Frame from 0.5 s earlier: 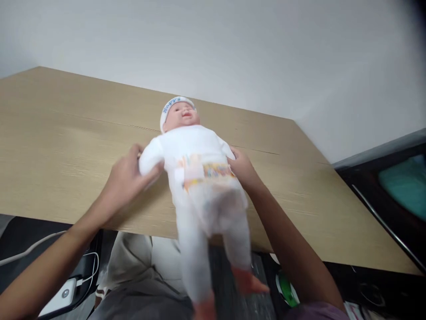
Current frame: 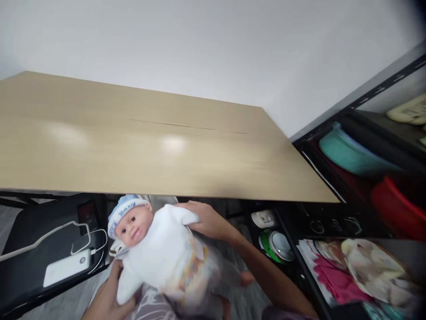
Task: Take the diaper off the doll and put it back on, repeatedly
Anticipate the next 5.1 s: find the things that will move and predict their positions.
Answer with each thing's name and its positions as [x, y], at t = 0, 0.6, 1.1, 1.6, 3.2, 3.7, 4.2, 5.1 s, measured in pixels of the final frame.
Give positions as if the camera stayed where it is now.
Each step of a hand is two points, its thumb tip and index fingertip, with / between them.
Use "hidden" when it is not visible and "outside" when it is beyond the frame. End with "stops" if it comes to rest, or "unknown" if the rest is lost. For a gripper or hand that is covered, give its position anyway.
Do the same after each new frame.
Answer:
baby doll in white outfit: [176, 262] [169, 252] [170, 254] [170, 252] [164, 263] [163, 263] [162, 264] [157, 271]
white diaper with orange print: [196, 276] [186, 252] [187, 249] [222, 284] hidden hidden [171, 237] [171, 237]
left hand: [135, 289]/[134, 270] [163, 265]/[165, 243] [172, 263]/[170, 263] [193, 268]/[193, 256] [188, 286]/[199, 266] [193, 290]/[200, 264] [192, 289]/[201, 263] [121, 263]/[120, 251]
right hand: [186, 221]/[173, 207] [187, 233]/[185, 232] [186, 227]/[181, 218] [213, 254]/[209, 275] unknown

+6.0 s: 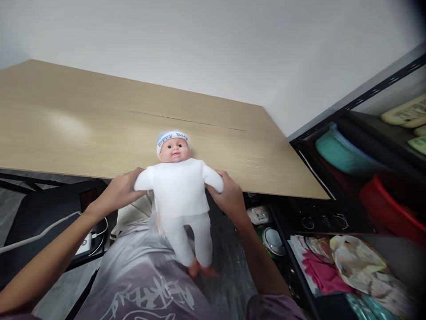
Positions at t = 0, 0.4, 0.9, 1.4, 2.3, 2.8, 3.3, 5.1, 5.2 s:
baby doll in white outfit: [181, 204] [179, 177] [176, 142] [180, 122] [180, 117] [180, 114] stops
white diaper with orange print: [168, 227] [168, 227] [168, 227] [168, 227] [168, 227] [168, 227] [170, 231] [172, 206] [173, 206]
left hand: [148, 190]/[145, 180] [154, 162]/[144, 158] [156, 134]/[147, 129] [162, 114]/[154, 111] [152, 115]/[146, 105] [150, 117]/[144, 105] [164, 223]/[162, 224] [175, 206]/[171, 197] unknown
right hand: [209, 184]/[212, 175] [206, 168]/[209, 163] [198, 139]/[201, 137] [197, 120]/[200, 118] [205, 123]/[210, 118] [203, 129]/[213, 118] [189, 206]/[184, 196] [166, 182]/[167, 168] [164, 181]/[166, 165]

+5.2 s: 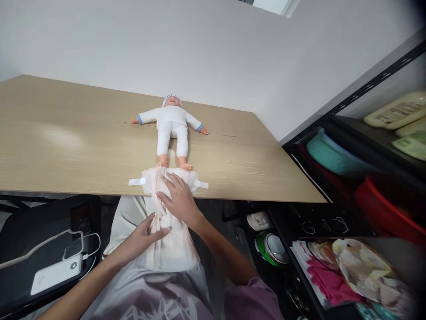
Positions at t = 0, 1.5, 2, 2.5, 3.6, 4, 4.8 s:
baby doll in white outfit: [172, 123] [172, 113] [174, 112] [173, 110] [170, 121] stops
white diaper with orange print: [169, 218] [169, 205] [171, 169] [171, 154] [169, 149] [169, 149] [171, 124]
right hand: [158, 193]/[160, 177] [159, 182]/[160, 165] [160, 146]/[163, 135] [164, 131]/[165, 132] [192, 155]/[181, 154] [184, 159]/[179, 150] [182, 112]/[184, 120]

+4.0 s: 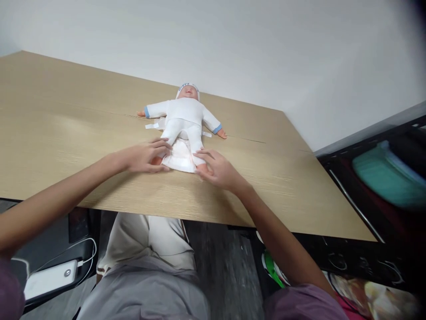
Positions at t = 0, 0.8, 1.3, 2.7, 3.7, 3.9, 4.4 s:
white diaper with orange print: [180, 155] [185, 121] [183, 136] [181, 138] [181, 137] [182, 138] [175, 139]
left hand: [166, 167]/[170, 159] [180, 102]/[172, 108] [177, 114]/[165, 124] [200, 143]/[202, 124] [170, 124]/[164, 127] [162, 122]/[157, 125] unknown
right hand: [198, 169]/[193, 157] [200, 107]/[200, 117] [198, 121]/[196, 127] [199, 124]/[204, 132] [202, 139]/[194, 127] [201, 139]/[195, 128] [166, 124]/[166, 118]

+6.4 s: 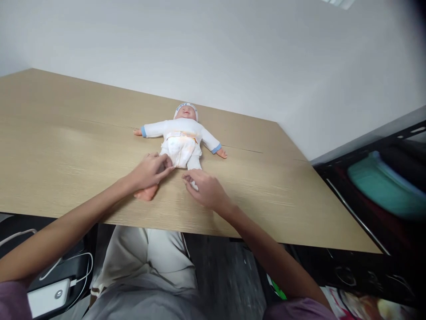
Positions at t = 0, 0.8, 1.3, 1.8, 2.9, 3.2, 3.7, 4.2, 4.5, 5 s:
baby doll in white outfit: [182, 137] [182, 137] [182, 137] [182, 137] [182, 137] [182, 137] [182, 137] [183, 140] [183, 141] outside
white diaper with orange print: [180, 148] [182, 149] [182, 149] [183, 151] [182, 153] [182, 152] [182, 152] [182, 154] [183, 157] outside
left hand: [175, 169]/[171, 169] [177, 162]/[173, 164] [176, 163]/[170, 160] [177, 163]/[170, 156] [177, 154]/[176, 153] [175, 153]/[173, 155] [165, 155]/[164, 151] [165, 133]/[159, 125] [171, 134]/[159, 131] outside/[132, 311]
right hand: [187, 180]/[184, 180] [182, 170]/[182, 167] [183, 167]/[189, 161] [187, 163]/[191, 163] [187, 160]/[190, 165] [190, 160]/[194, 166] [201, 166]/[200, 163] [204, 141]/[208, 134] [204, 139]/[204, 139] [214, 260]/[202, 238]

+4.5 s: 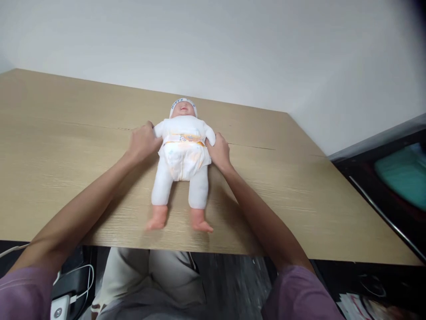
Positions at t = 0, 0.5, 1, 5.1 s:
baby doll in white outfit: [183, 142] outside outside outside
white diaper with orange print: [184, 160] outside outside [160, 241]
left hand: [168, 135]/[155, 132] outside outside outside
right hand: [206, 138]/[207, 138] [227, 305]/[210, 274] [189, 278]/[182, 267] [189, 267]/[188, 260]

